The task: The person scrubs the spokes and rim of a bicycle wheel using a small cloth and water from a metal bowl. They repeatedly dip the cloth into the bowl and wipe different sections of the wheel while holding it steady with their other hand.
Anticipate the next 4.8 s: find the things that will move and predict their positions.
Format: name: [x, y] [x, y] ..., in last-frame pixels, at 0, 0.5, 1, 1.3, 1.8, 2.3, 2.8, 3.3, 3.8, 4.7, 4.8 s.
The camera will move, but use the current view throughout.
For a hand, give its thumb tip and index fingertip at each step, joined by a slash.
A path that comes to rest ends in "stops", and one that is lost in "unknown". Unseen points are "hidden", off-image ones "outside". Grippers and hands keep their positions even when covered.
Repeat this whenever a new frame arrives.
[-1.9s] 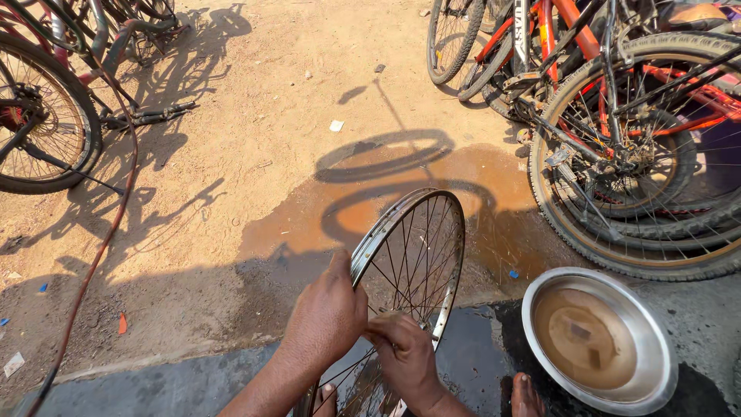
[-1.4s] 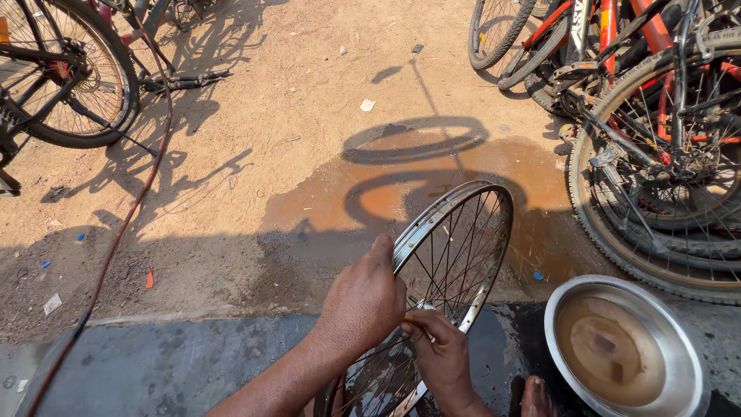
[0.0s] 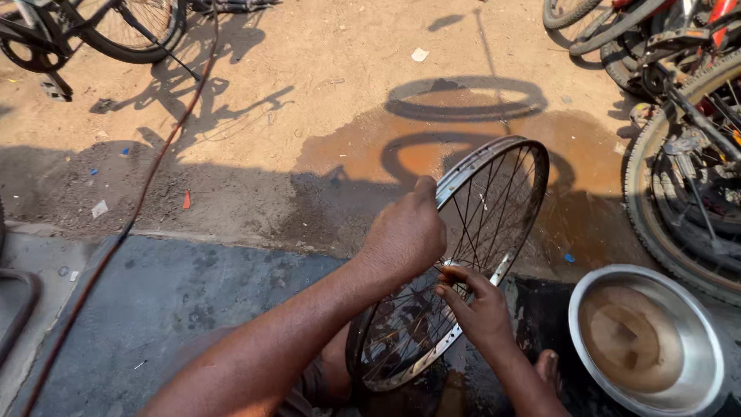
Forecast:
tireless spoked bicycle wheel: [448, 265] [477, 282] [479, 296] [479, 294] [484, 290] [481, 294] [480, 290] [491, 306] [476, 313] [471, 301] [465, 303]
small rust-stained cloth: [446, 273] [465, 297] [455, 323] [434, 328] [446, 325] [457, 323] [475, 301] [493, 280] [496, 278] [463, 311] [459, 315]
left hand: [429, 224]/[424, 203] [440, 238]/[437, 214] [445, 246]/[439, 222] [443, 246]/[439, 221] [443, 245]/[440, 218] [440, 248]/[436, 228] [446, 248]/[441, 218] [515, 280]/[485, 209] [470, 285]/[459, 240] [450, 271]/[444, 241] [446, 272]/[439, 243]
right hand: [439, 291]/[446, 270] [464, 306]/[463, 289] [455, 331]/[455, 311] [431, 342]/[429, 328] [412, 355]/[401, 333] [460, 331]/[449, 312] [415, 352]/[410, 336] [496, 292]/[496, 283] [503, 283]/[502, 275] [422, 321]/[427, 312] [442, 317]/[447, 309]

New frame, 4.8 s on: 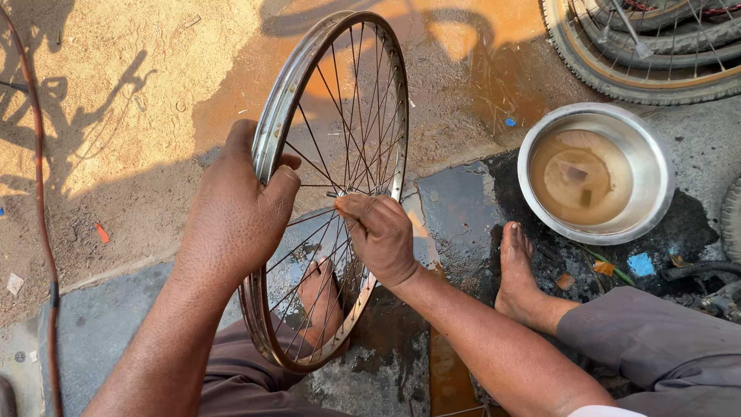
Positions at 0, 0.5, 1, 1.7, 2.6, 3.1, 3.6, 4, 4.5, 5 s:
tireless spoked bicycle wheel: [329, 191] [329, 192] [326, 181] [329, 183] [330, 191] [327, 186] [331, 190] [336, 183] [348, 184] [347, 188]
small rust-stained cloth: [340, 204] hidden hidden hidden [338, 198] [351, 191] [329, 201] [358, 194] [357, 265] [363, 261]
left hand: [287, 171]/[270, 144] [293, 167]/[274, 142] [292, 172]/[272, 142] [292, 174]/[276, 135] [294, 156]/[271, 140] [282, 159]/[262, 147] [281, 160]/[262, 138] [285, 161]/[264, 140] [300, 160]/[275, 129] [306, 164]/[273, 124]
right hand: [327, 215]/[324, 206] [317, 231]/[305, 218] [315, 229]/[314, 221] [315, 230]/[316, 231] [340, 205]/[339, 194] [337, 195]/[335, 185] [319, 211]/[314, 196] [361, 203]/[360, 190] [359, 274]/[362, 257] [361, 271]/[367, 257]

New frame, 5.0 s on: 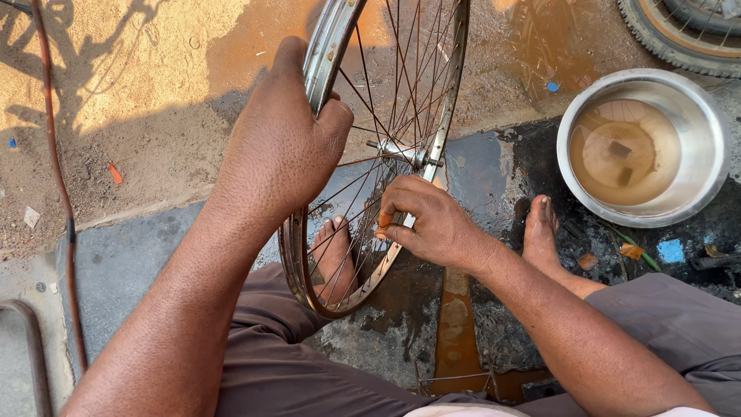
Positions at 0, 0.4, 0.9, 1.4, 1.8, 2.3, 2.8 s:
tireless spoked bicycle wheel: [376, 141] [376, 141] [377, 139] [371, 138] [375, 131] stops
small rust-stained cloth: [383, 222] [367, 214] [344, 220] [334, 218] [312, 232] [373, 189] [316, 227]
left hand: [334, 109]/[300, 60] [335, 109]/[297, 45] [328, 102]/[298, 53] [326, 97]/[292, 42] [328, 102]/[302, 46] [325, 106]/[305, 58] [333, 102]/[305, 52]
right hand: [380, 233]/[387, 219] [367, 215]/[370, 203] [349, 227]/[347, 219] [346, 225]/[336, 206] [340, 238]/[317, 228] [373, 192]/[358, 186] [342, 230]/[327, 231]

